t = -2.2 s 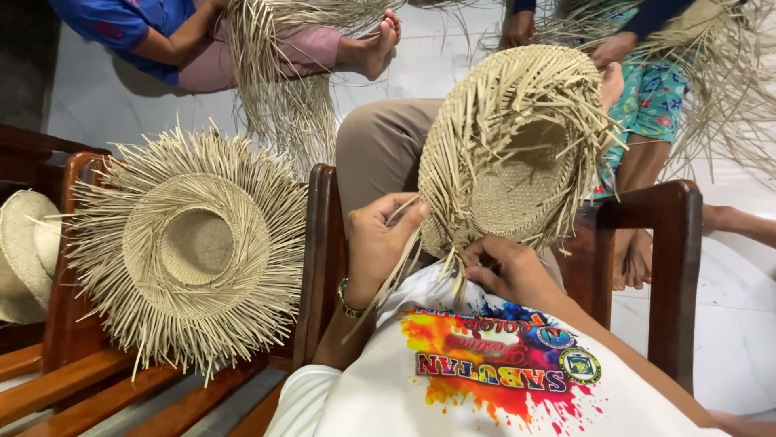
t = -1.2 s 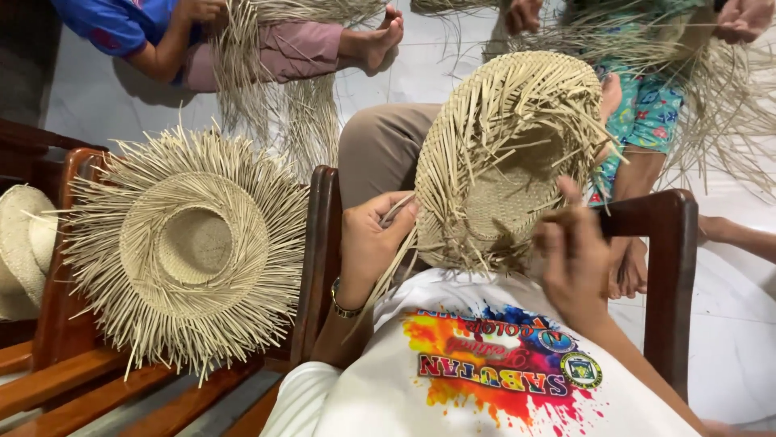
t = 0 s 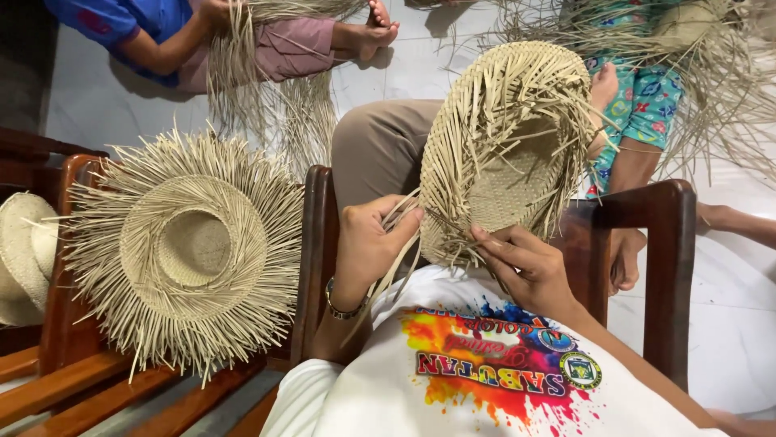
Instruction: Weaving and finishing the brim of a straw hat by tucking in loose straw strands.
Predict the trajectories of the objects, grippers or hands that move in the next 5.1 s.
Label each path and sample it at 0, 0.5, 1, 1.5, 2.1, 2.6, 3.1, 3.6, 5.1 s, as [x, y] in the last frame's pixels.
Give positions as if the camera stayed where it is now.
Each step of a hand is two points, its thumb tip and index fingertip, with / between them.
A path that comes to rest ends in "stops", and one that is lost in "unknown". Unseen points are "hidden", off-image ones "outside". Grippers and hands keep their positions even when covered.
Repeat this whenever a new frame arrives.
thin dark metal weaving tool: [460, 222] [459, 222] [454, 217] [454, 215] [454, 216] [454, 214] [448, 206] [446, 206] [440, 202]
left hand: [417, 216]/[424, 210] [418, 214]/[424, 207] [421, 207]/[426, 208] [420, 204]/[425, 210] [421, 204]/[426, 207] [422, 202]/[426, 210] [417, 199]/[424, 205] stops
right hand: [482, 250]/[475, 238] [485, 249]/[477, 234] [481, 247]/[474, 239] [483, 247]/[478, 230] [486, 251]/[478, 234] [485, 250]/[479, 237] [485, 243]/[474, 227] [468, 244]/[467, 233] [467, 234]/[464, 212]

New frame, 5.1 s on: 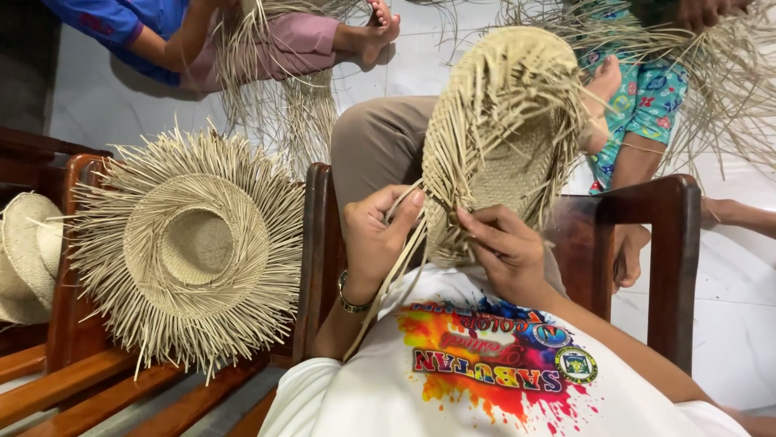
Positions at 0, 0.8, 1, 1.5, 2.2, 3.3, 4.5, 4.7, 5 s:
thin dark metal weaving tool: [439, 202] hidden hidden hidden [432, 193] [425, 191] [442, 223] [444, 223] hidden
left hand: [418, 195]/[426, 197] [404, 172]/[413, 178] [404, 164]/[404, 170] [403, 229]/[394, 230] [413, 184]/[411, 187] [411, 181]/[409, 181] [414, 195]/[415, 193] [413, 194]/[416, 195] [411, 197]/[416, 200]
right hand: [466, 233]/[462, 211] [463, 235]/[459, 215] [464, 233]/[459, 215] [459, 233]/[454, 216] [458, 232]/[453, 212] [458, 233]/[453, 211] [467, 242]/[447, 226] [466, 247]/[451, 213] [471, 255]/[450, 228]

